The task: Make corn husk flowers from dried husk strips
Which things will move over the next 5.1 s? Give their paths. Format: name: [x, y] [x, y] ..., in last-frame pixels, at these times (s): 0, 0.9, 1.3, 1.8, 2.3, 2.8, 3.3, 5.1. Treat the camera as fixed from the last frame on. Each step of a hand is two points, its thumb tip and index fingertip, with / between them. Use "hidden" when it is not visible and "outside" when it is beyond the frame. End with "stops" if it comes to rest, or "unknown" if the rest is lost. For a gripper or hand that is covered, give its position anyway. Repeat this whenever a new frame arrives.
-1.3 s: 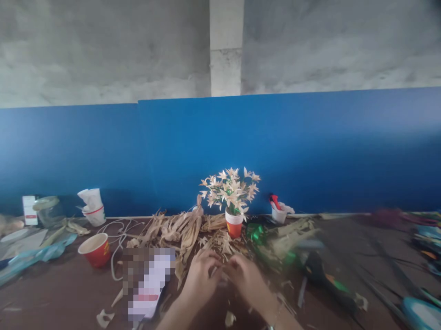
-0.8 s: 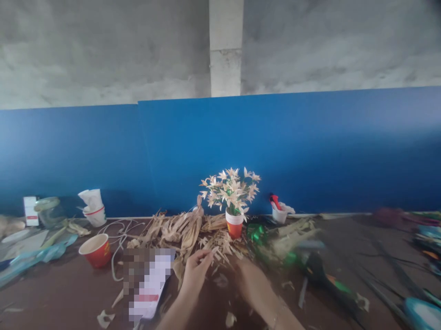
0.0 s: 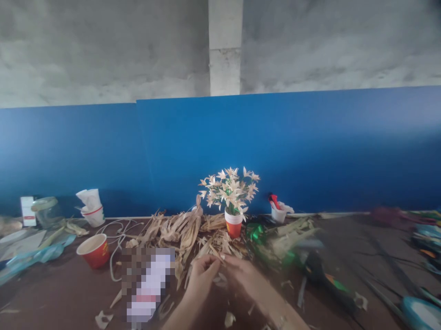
folded corn husk petals: [218, 256] [206, 262] [204, 263] [221, 263] [219, 252] [214, 257] hidden [217, 255]
left hand: [221, 260]/[221, 268] [209, 260]/[211, 267] [204, 261]/[208, 265] [217, 268]/[225, 262] [218, 260]/[220, 266] [217, 259]/[212, 273] [216, 271]/[221, 273] unknown
right hand: [224, 266]/[217, 256] [228, 270]/[225, 264] [232, 271]/[231, 274] [227, 264]/[231, 278] [231, 257]/[222, 251] [231, 271]/[216, 255] [242, 262]/[227, 244] [226, 265]/[218, 253]

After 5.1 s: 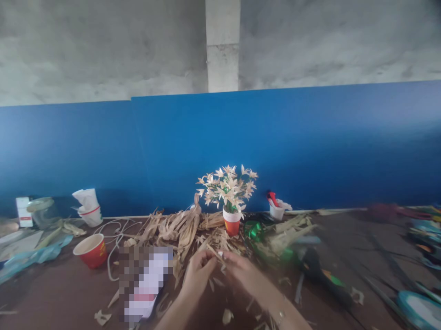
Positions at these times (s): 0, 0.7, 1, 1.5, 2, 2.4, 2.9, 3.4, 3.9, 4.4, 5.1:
folded corn husk petals: [215, 253] [210, 257] [210, 265] [215, 264] [220, 264] [222, 258] [223, 261] [215, 252] stops
right hand: [224, 263]/[217, 251] [243, 262]/[227, 240] [243, 259]/[229, 241] [242, 260]/[227, 242] [229, 262]/[230, 272] [227, 256]/[235, 269] [229, 263]/[229, 268] [226, 260]/[218, 251] [223, 266]/[213, 254] [229, 275]/[214, 251] [223, 266]/[214, 255]

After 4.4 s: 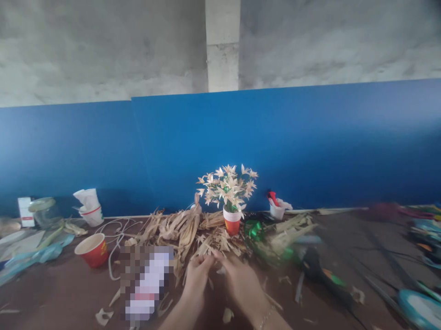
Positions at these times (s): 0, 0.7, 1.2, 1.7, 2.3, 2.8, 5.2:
folded corn husk petals: [212, 256] [214, 254] [212, 261] [215, 262] [220, 265] [221, 264] hidden
left hand: [215, 254]/[216, 265] [216, 254]/[215, 266] [214, 262]/[213, 268] [200, 280]/[212, 276] [214, 274]/[218, 276] [217, 268]/[217, 273] unknown
right hand: [229, 274]/[214, 251] [223, 265]/[214, 254] [245, 256]/[233, 236] [242, 258]/[230, 242] [225, 271]/[222, 272] [226, 266]/[223, 269] [239, 262]/[224, 242]

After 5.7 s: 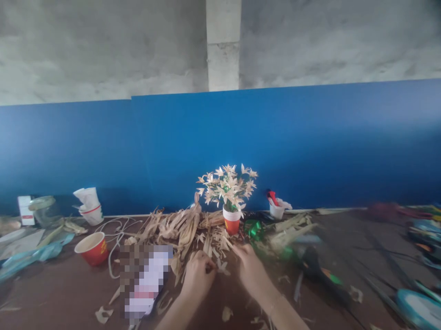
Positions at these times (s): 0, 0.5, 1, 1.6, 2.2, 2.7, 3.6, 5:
pale corn husk bundle: [288, 235] [288, 235] [288, 235] [288, 235] [286, 231] [293, 205] [236, 219] [234, 227]
folded corn husk petals: [210, 264] [208, 260] [206, 256] hidden hidden [210, 252] hidden hidden
left hand: [209, 269]/[215, 272] [203, 254]/[208, 264] [204, 254]/[205, 260] [203, 253]/[209, 262] [203, 250]/[205, 254] [212, 249]/[211, 255] [235, 238]/[232, 247] [227, 243]/[229, 248]
right hand: [246, 264]/[232, 247] [245, 273]/[230, 252] [246, 269]/[234, 256] [264, 242]/[258, 242] [286, 231]/[281, 234] [312, 196]/[308, 196] [235, 243]/[228, 237] unknown

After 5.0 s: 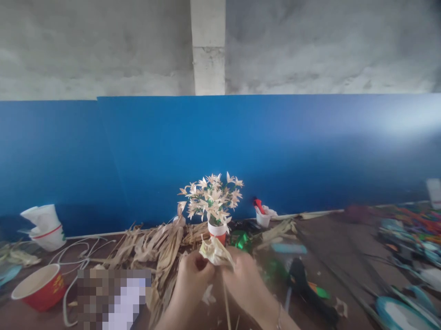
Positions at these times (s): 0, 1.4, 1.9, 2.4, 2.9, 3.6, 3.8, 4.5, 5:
pale corn husk bundle: [216, 252] [268, 245] [271, 241] stops
folded corn husk petals: hidden [205, 256] [211, 258] [195, 247] [201, 250] [207, 251] [210, 258] [214, 259] [217, 258]
thin corn husk strip: hidden hidden [217, 255] [297, 206] hidden hidden hidden hidden hidden
left hand: [211, 264]/[213, 270] [207, 251]/[206, 256] [214, 262]/[217, 274] [196, 242]/[195, 247] [203, 242]/[201, 251] [211, 255]/[209, 264] [215, 272]/[217, 280] [213, 267]/[220, 271] [212, 265]/[220, 263]

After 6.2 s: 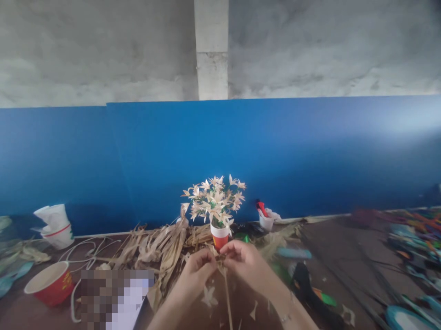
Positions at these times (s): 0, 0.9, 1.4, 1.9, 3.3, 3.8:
folded corn husk petals: [218, 261] [216, 258] [214, 259] [214, 260] [210, 262] [209, 259]
left hand: [217, 267]/[214, 273] [209, 258]/[204, 261] [209, 257]/[207, 258] [207, 254]/[204, 254] [212, 259]/[206, 271] [210, 253]/[209, 260]
right hand: [225, 263]/[220, 255] [231, 258]/[221, 256] [222, 267]/[211, 266] [223, 266]/[216, 266] [245, 247]/[246, 256] [254, 243]/[245, 241]

